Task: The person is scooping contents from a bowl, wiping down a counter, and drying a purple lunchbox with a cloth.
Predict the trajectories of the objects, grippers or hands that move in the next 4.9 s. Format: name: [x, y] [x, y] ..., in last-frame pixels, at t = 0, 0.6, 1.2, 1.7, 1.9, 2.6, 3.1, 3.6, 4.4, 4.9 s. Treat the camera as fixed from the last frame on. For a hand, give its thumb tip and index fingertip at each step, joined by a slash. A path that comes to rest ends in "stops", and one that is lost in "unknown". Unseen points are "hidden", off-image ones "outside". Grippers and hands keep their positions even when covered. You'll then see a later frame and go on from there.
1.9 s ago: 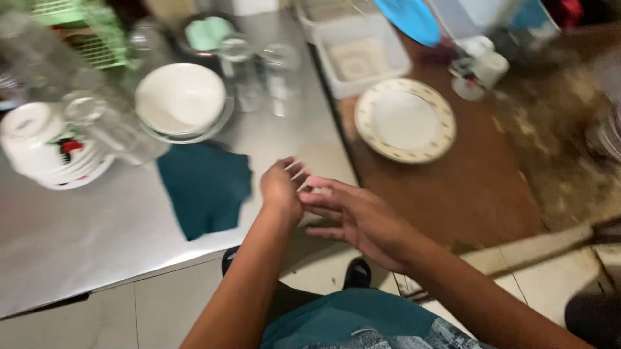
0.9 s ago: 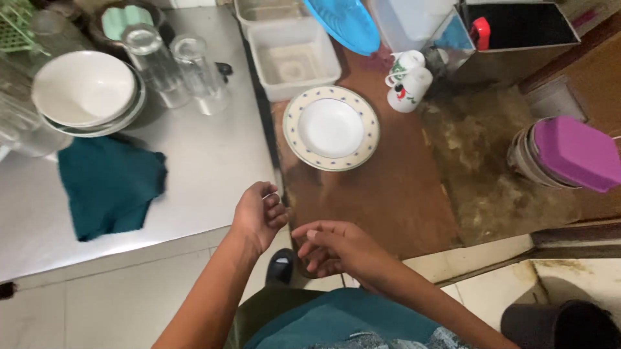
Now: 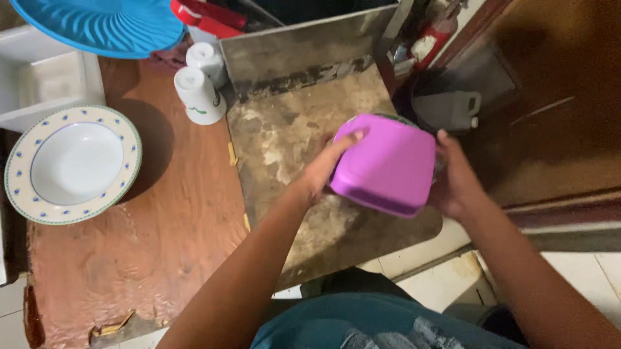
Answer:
purple lunchbox with stack of plates: [385, 163] [372, 177] [275, 203] [134, 269] [94, 286] outside outside outside outside outside
left hand: [357, 133]/[340, 134] [342, 151]/[352, 155] [242, 183]/[264, 173] [93, 247]/[153, 227] [37, 275]/[102, 246] outside outside outside outside outside
right hand: [444, 132]/[421, 144] [420, 136]/[382, 146] [336, 147]/[303, 158] [202, 194]/[183, 208] [163, 203]/[163, 216] outside outside outside [2, 304]/outside [1, 292]/outside

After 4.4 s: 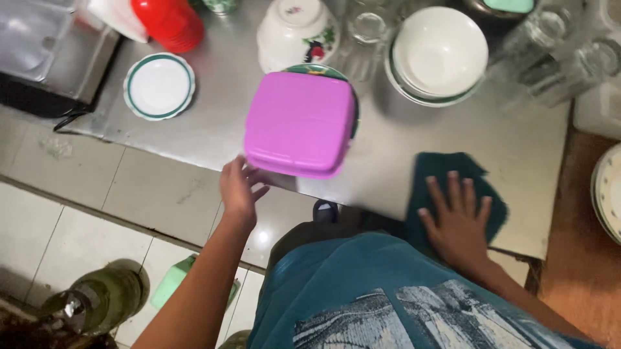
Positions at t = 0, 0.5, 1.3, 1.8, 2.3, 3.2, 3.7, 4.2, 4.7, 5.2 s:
dark teal cloth: [456, 199] [472, 192] [530, 208] [527, 198] [530, 194] [530, 208] [522, 200] [510, 190] [533, 193] [549, 179]
left hand: [238, 160]/[245, 161] [286, 229]/[278, 226] [408, 202]/[402, 154] [408, 182]/[408, 143] [409, 182]/[410, 145] [412, 182]/[412, 144] [410, 183]/[409, 146] [411, 186]/[410, 148] stops
right hand: [422, 213]/[432, 179] [432, 206]/[440, 169] [482, 217]/[498, 182] [476, 207]/[495, 174] [480, 204]/[501, 174] [481, 228]/[495, 195] [481, 232]/[486, 194] [474, 219]/[476, 181] [485, 217]/[493, 179] [492, 197]/[507, 163]

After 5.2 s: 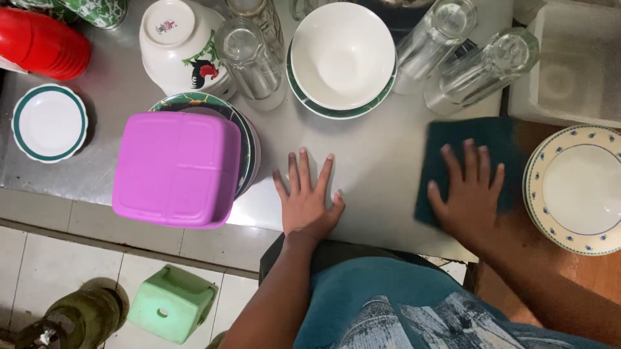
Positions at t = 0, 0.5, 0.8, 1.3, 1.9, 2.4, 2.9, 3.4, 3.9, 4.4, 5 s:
dark teal cloth: [470, 170] [407, 143] [408, 174] [455, 169] [471, 139] [479, 124] [430, 176] [412, 193] [415, 185] [434, 196] [414, 184]
left hand: [337, 196]/[331, 155] [335, 193]/[327, 152] [336, 190]/[327, 150] [334, 187]/[325, 148] [337, 189]/[328, 150] [337, 190]/[328, 150] [335, 188]/[326, 148] [298, 214]/[296, 203] [253, 255]/[254, 265] [295, 233]/[289, 245] [377, 205]/[384, 184]
right hand: [422, 190]/[432, 152] [369, 172]/[372, 131] [380, 205]/[376, 166] [420, 194]/[428, 154] [445, 141]/[478, 110] [462, 124]/[485, 91] [405, 214]/[402, 173] [392, 223]/[388, 183] [391, 222]/[386, 180] [404, 226]/[403, 185] [383, 197]/[387, 162]

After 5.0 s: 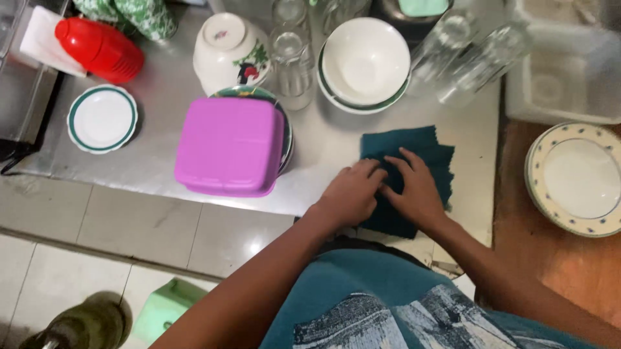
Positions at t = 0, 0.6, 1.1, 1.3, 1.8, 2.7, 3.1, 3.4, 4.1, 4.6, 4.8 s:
dark teal cloth: [407, 177] [368, 177] [393, 181] [359, 151] [408, 160] [450, 175] [437, 189] [433, 154] [398, 169] [347, 164] [351, 163]
left hand: [373, 193]/[380, 175] [360, 211]/[368, 175] [378, 228]/[391, 195] [364, 183]/[367, 148] [403, 201]/[408, 168] [324, 218]/[330, 210] [324, 216]/[329, 208] [328, 218]/[332, 211] [326, 212]/[331, 198] [363, 218]/[360, 158] [371, 218]/[362, 155]
right hand: [378, 190]/[384, 158] [416, 210]/[415, 193] [382, 201]/[388, 160] [389, 198]/[396, 159] [399, 196]/[412, 161] [428, 182]/[446, 145] [418, 208]/[423, 164] [414, 165]/[429, 126] [373, 172]/[405, 137] [482, 100]/[527, 89] [489, 75]/[556, 15]

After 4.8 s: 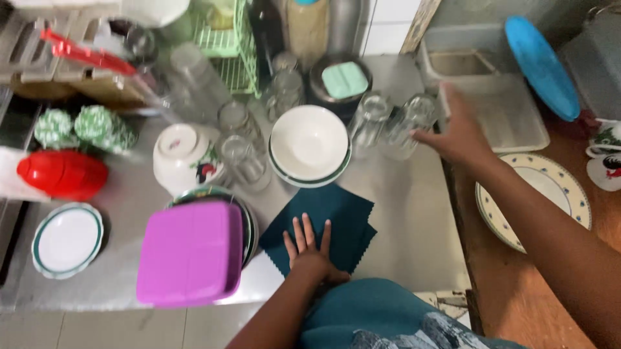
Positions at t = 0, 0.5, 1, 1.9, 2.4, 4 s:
dark teal cloth: [319, 230] [320, 230] [329, 228] [333, 228] [328, 217] hidden
clear faceted drinking glass: [409, 126] [436, 119] [421, 27] [396, 30] [381, 43] [381, 43]
tall clear drinking glass: [369, 123] [369, 123] [369, 123] [369, 123] [394, 90] [442, 19]
left hand: [350, 281]/[327, 219] [356, 277]/[326, 220] [358, 271]/[333, 221] [358, 268]/[338, 222] [356, 252]/[336, 204] unknown
right hand: [412, 135]/[445, 86] [429, 135]/[452, 98] [415, 32]/[429, 5] [392, 45]/[411, 13] [368, 102]/[373, 81] [430, 42]/[442, 11]

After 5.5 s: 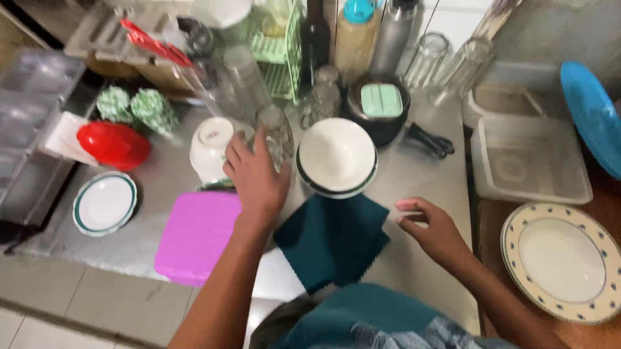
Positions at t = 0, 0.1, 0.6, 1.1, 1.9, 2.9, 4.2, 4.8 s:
tall clear drinking glass: [273, 160] [274, 162] [276, 149] [383, 135] [467, 102] [452, 86] stops
stack of white rooster bowls: [215, 148] [215, 148] [215, 148] [215, 148] [215, 148] [215, 148] [214, 126] [219, 131]
left hand: [284, 164]/[267, 132] [280, 161]/[255, 126] [282, 157]/[257, 123] [386, 151]/[377, 70] [382, 191]/[379, 179] [332, 190]/[330, 183] [168, 129]/[184, 135] [175, 120]/[182, 134]
right hand: [397, 221]/[397, 208] [393, 218]/[392, 205] [365, 198]/[360, 184] [356, 174]/[371, 121] [447, 102]/[470, 89] [420, 165]/[438, 141] [235, 136]/[244, 147] [217, 118]/[236, 135]

